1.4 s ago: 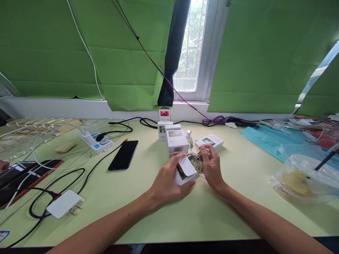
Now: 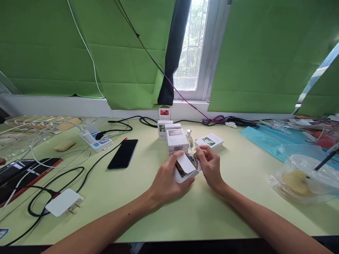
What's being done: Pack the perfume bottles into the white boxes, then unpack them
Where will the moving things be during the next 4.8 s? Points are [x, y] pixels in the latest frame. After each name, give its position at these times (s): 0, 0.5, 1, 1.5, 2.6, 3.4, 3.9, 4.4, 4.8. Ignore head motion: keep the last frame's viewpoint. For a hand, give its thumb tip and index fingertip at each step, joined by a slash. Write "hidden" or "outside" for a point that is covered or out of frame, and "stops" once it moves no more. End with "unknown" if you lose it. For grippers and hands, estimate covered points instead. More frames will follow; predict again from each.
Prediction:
right hand: [197, 148]/[196, 153] [196, 149]/[195, 154] [192, 152]/[192, 156] [192, 153]/[192, 157] [191, 154]/[191, 159] [192, 154]/[189, 159] [190, 154]/[187, 159] [188, 155]/[187, 163] [187, 156]/[183, 162]

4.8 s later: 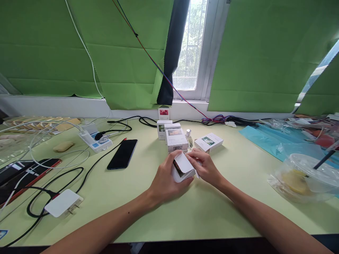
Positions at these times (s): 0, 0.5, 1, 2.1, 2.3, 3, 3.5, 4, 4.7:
right hand: [187, 156]/[183, 162] [186, 158]/[182, 163] [196, 149]/[191, 152] [194, 156]/[190, 149] [195, 156]/[190, 149] [192, 151]/[185, 151] [188, 158]/[182, 155] stops

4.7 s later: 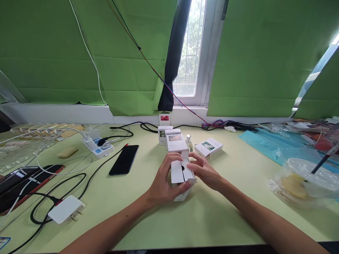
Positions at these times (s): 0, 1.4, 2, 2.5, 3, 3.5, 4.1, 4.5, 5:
left hand: [190, 182]/[184, 163] [188, 181]/[180, 158] [188, 180]/[181, 156] [188, 179]/[184, 159] [186, 175]/[184, 165] [182, 173]/[181, 165] [177, 172]/[174, 151] [170, 162]/[173, 150] [179, 171]/[182, 153]
right hand: [187, 165]/[185, 160] [186, 164]/[184, 161] [185, 164]/[183, 162] [185, 165]/[183, 164] [185, 165]/[181, 162] [185, 173]/[183, 161] [183, 174]/[182, 162] stops

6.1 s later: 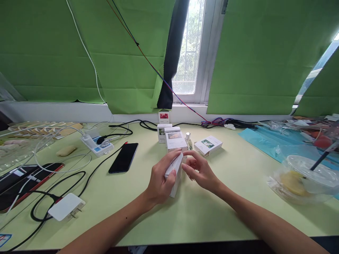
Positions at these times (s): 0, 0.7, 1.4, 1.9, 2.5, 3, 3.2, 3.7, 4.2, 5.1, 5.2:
left hand: [175, 168]/[182, 153] [173, 166]/[181, 156] [175, 162]/[182, 157] [175, 159]/[183, 158] [175, 160]/[184, 159] [176, 162]/[184, 160] [176, 162]/[185, 159] [181, 167]/[186, 159] [182, 167]/[187, 161] [180, 167]/[185, 160] [175, 164]/[184, 160]
right hand: [183, 165]/[180, 158] [183, 165]/[182, 158] [185, 162]/[181, 158] [185, 161]/[182, 158] [185, 161]/[182, 158] [186, 158]/[184, 158] [186, 158]/[184, 158] [186, 159]/[184, 158] [186, 160]/[185, 157] [188, 164]/[181, 159] [187, 165]/[181, 159]

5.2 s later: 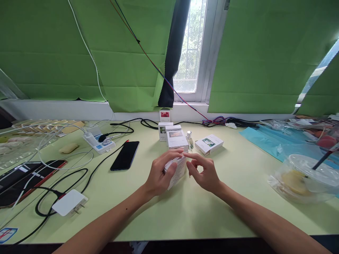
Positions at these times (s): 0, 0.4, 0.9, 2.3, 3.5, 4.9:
white perfume box: [175, 171] [175, 171] [174, 171] [173, 172] [167, 168] [163, 154]
left hand: [176, 162]/[185, 158] [172, 159]/[180, 158] [173, 161]/[180, 158] [171, 167]/[178, 159] [165, 158]/[168, 156] [167, 150]/[164, 144]
right hand: [188, 163]/[182, 157] [187, 163]/[182, 160] [188, 162]/[182, 160] [180, 172]/[179, 156] [172, 181]/[174, 163] [177, 177]/[173, 177]

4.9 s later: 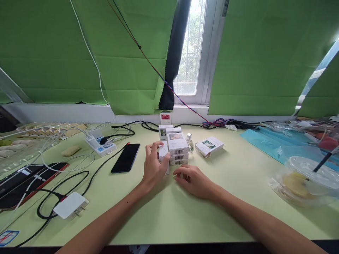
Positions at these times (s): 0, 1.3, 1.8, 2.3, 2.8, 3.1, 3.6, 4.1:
white perfume box: [164, 156] [165, 152] [165, 152] [164, 149] stops
left hand: [167, 152]/[165, 146] [170, 156]/[167, 143] [168, 160]/[168, 141] [164, 159]/[166, 139] [165, 155]/[164, 137] [166, 156]/[164, 137] [166, 155]/[162, 136] [163, 154]/[157, 138]
right hand: [178, 179]/[174, 180] [180, 178]/[175, 179] [180, 178]/[175, 179] [180, 178]/[175, 179] [179, 178]/[175, 179] [180, 177]/[176, 179] [182, 175]/[177, 179] [186, 165]/[186, 171]

